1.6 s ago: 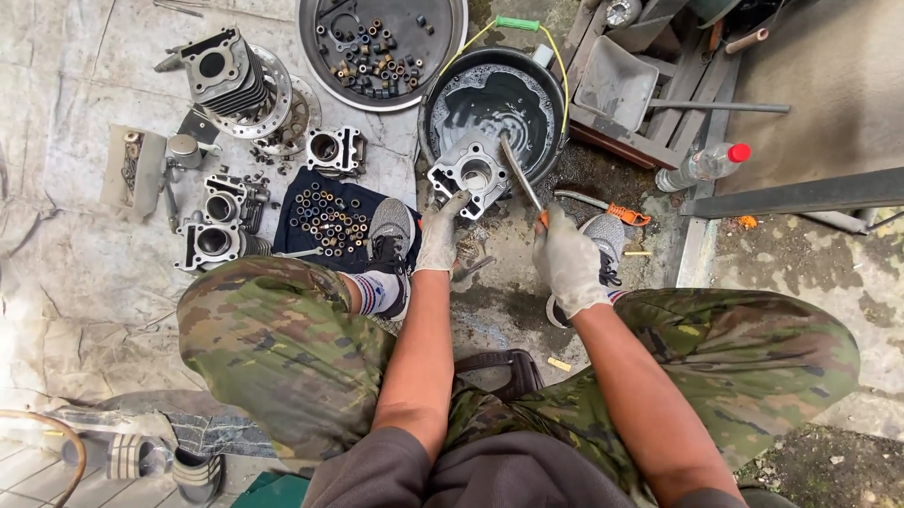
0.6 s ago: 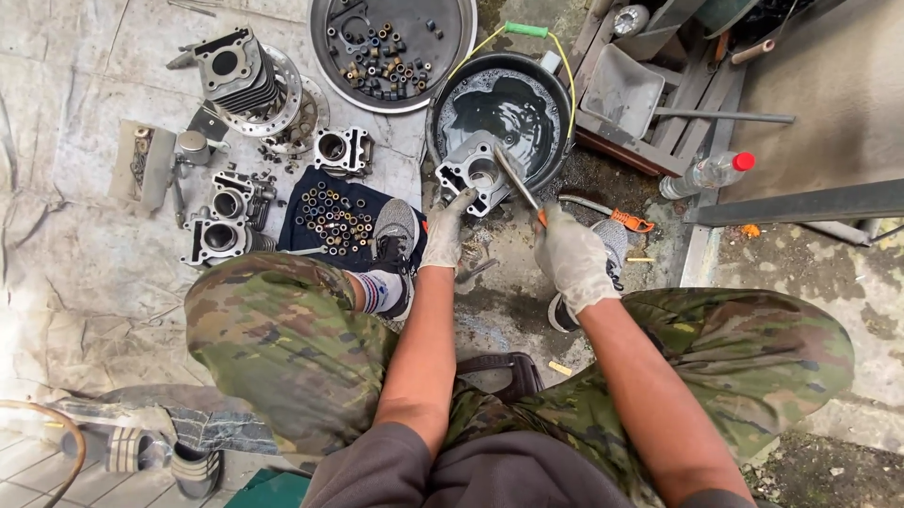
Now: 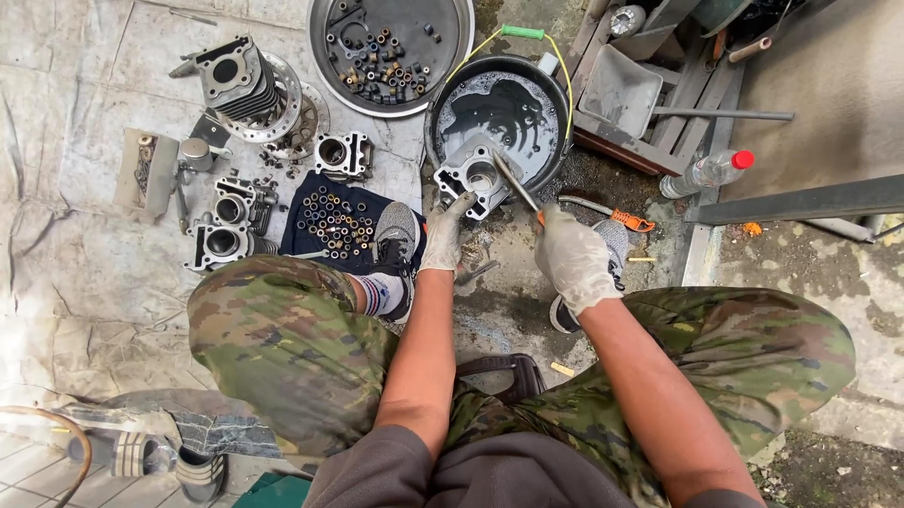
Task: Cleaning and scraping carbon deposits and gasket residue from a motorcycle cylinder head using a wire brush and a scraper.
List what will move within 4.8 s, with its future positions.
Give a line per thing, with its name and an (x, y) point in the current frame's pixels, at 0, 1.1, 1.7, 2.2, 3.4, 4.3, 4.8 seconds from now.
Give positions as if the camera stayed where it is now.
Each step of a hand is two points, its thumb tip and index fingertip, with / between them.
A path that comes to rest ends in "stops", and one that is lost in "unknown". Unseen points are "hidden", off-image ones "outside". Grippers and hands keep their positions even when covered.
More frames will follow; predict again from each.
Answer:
orange-handled wire brush: (527, 199) (540, 205) (568, 202) (538, 220) (542, 222) (556, 202) (533, 216)
right hand: (536, 236)/(543, 226) (546, 239)/(554, 224) (562, 238)/(570, 230) (540, 265)/(549, 255) (547, 258)/(556, 246) (547, 243)/(557, 232) (538, 246)/(546, 236)

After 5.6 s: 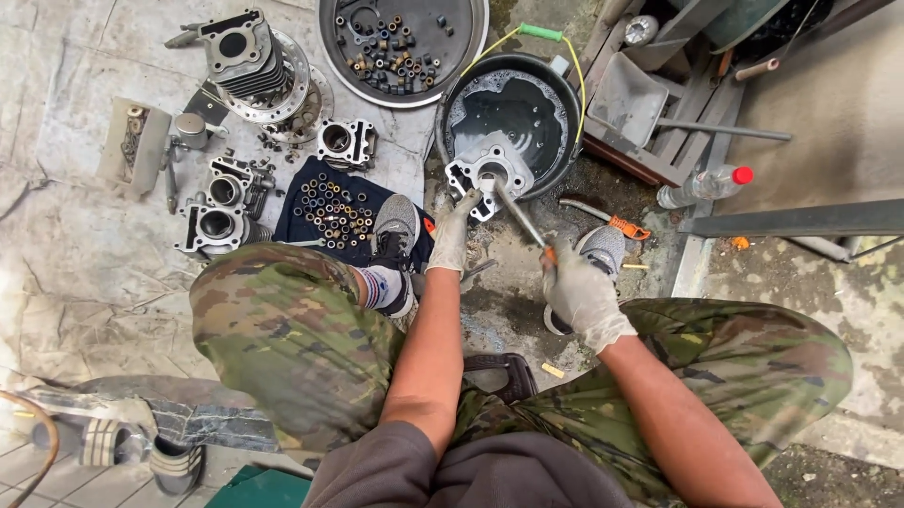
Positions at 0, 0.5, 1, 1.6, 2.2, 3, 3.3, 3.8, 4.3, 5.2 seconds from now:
orange-handled wire brush: (531, 230) (555, 209) (547, 219) (546, 221) (541, 211) (540, 213) (532, 190) (534, 218) (534, 229) (534, 219)
right hand: (547, 258)/(552, 243) (562, 245)/(566, 228) (554, 250)/(559, 233) (552, 253)/(558, 236) (542, 246)/(548, 228) (543, 243)/(549, 228) (536, 223)/(540, 216) (537, 252)/(544, 235) (535, 260)/(543, 250) (540, 257)/(540, 222)

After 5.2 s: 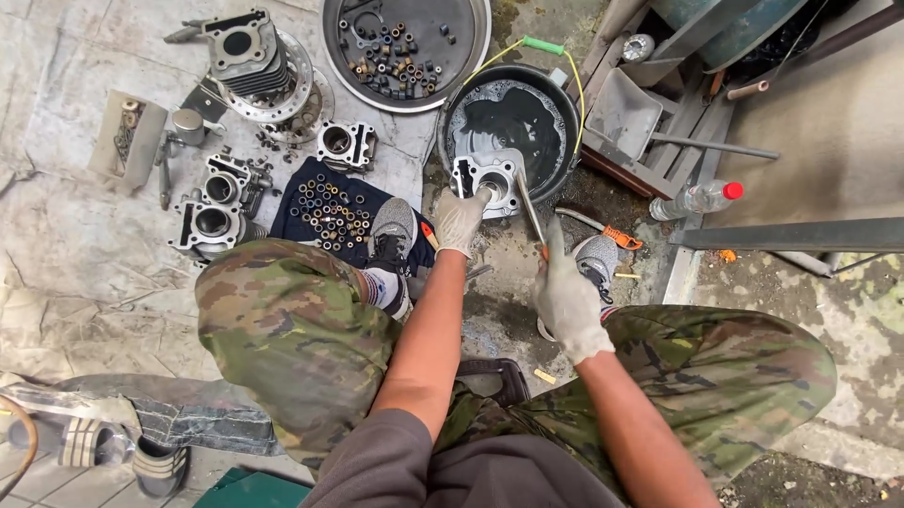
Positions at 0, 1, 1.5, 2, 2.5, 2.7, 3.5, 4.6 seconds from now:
orange-handled wire brush: (535, 226) (535, 215) (538, 200) (537, 223) (530, 199) (529, 227) (530, 213) (529, 203)
right hand: (540, 263)/(540, 229) (538, 259)/(536, 219) (539, 252)/(541, 207) (545, 265)/(545, 218) (534, 246)/(533, 202) (533, 274)/(532, 225) (535, 264)/(530, 217) (529, 249)/(530, 211)

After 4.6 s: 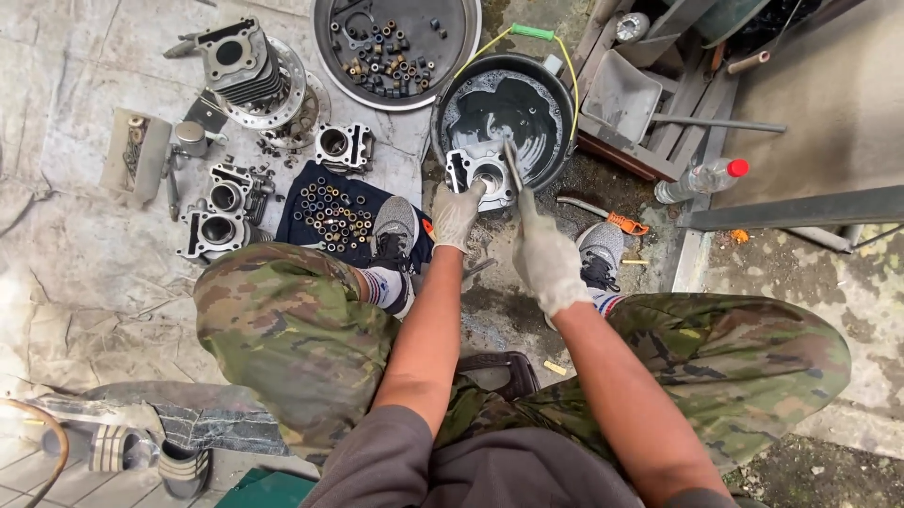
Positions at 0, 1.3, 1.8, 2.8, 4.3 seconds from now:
orange-handled wire brush: (521, 192) (525, 190) (523, 218) stops
right hand: (524, 238)/(523, 199) (526, 233)/(523, 190) (526, 256)/(521, 211) (530, 260)/(526, 220) (526, 254)/(523, 210)

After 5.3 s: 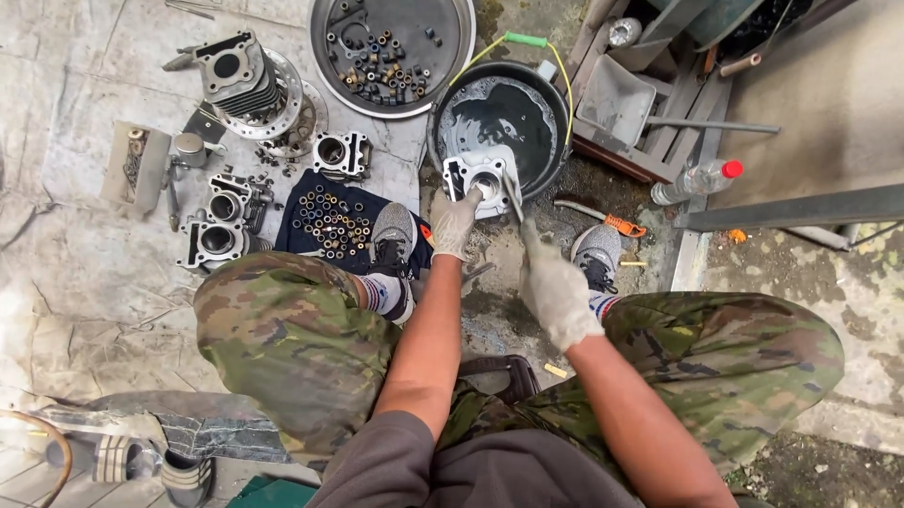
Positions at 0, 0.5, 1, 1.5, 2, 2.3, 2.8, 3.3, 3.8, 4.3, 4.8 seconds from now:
orange-handled wire brush: (521, 222) (520, 203) (521, 197) (506, 203) (497, 214) (521, 217) (535, 230) (519, 224) (515, 212) (504, 197) (506, 200)
left hand: (474, 193)/(456, 197) (474, 198)/(458, 199) (451, 187)/(453, 199) (454, 188)/(456, 201) (453, 189)/(451, 199) (479, 193)/(457, 195) (476, 197)/(460, 181) (471, 194)/(458, 179) stops
right hand: (529, 268)/(522, 223) (530, 233)/(528, 200) (525, 239)/(521, 208) (513, 237)/(507, 204) (513, 246)/(502, 209) (535, 249)/(527, 217) (552, 265)/(543, 233) (526, 262)/(518, 221) (521, 253)/(515, 212) (512, 237)/(506, 198) (514, 239)/(505, 199)

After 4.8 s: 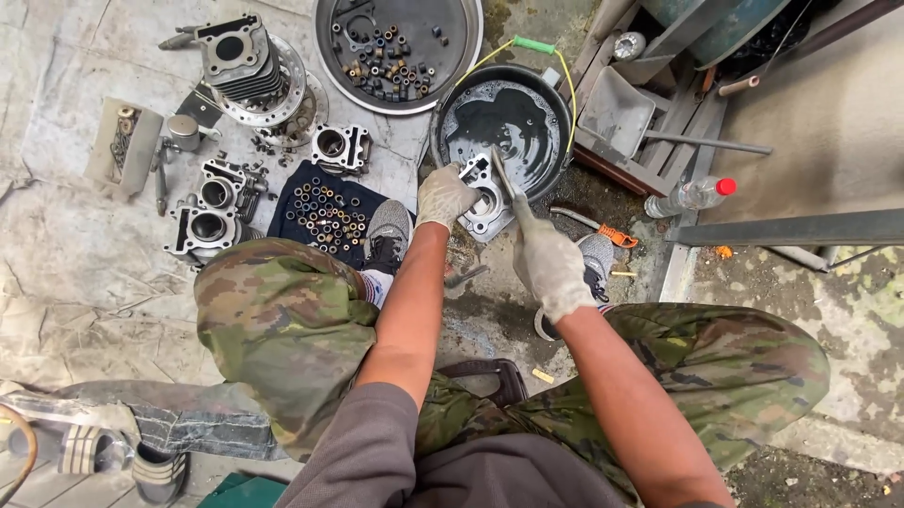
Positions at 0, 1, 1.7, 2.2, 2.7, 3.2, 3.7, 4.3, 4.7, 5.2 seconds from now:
orange-handled wire brush: (516, 200) (527, 213) (521, 221) (531, 215) (554, 213) (523, 222) (523, 209) (520, 202) (517, 201) (524, 216)
right hand: (521, 239)/(514, 199) (532, 254)/(524, 213) (527, 262)/(519, 220) (535, 253)/(533, 216) (563, 260)/(561, 227) (534, 257)/(523, 217) (533, 247)/(524, 206) (531, 245)/(523, 203) (527, 244)/(521, 204) (534, 258)/(526, 213)

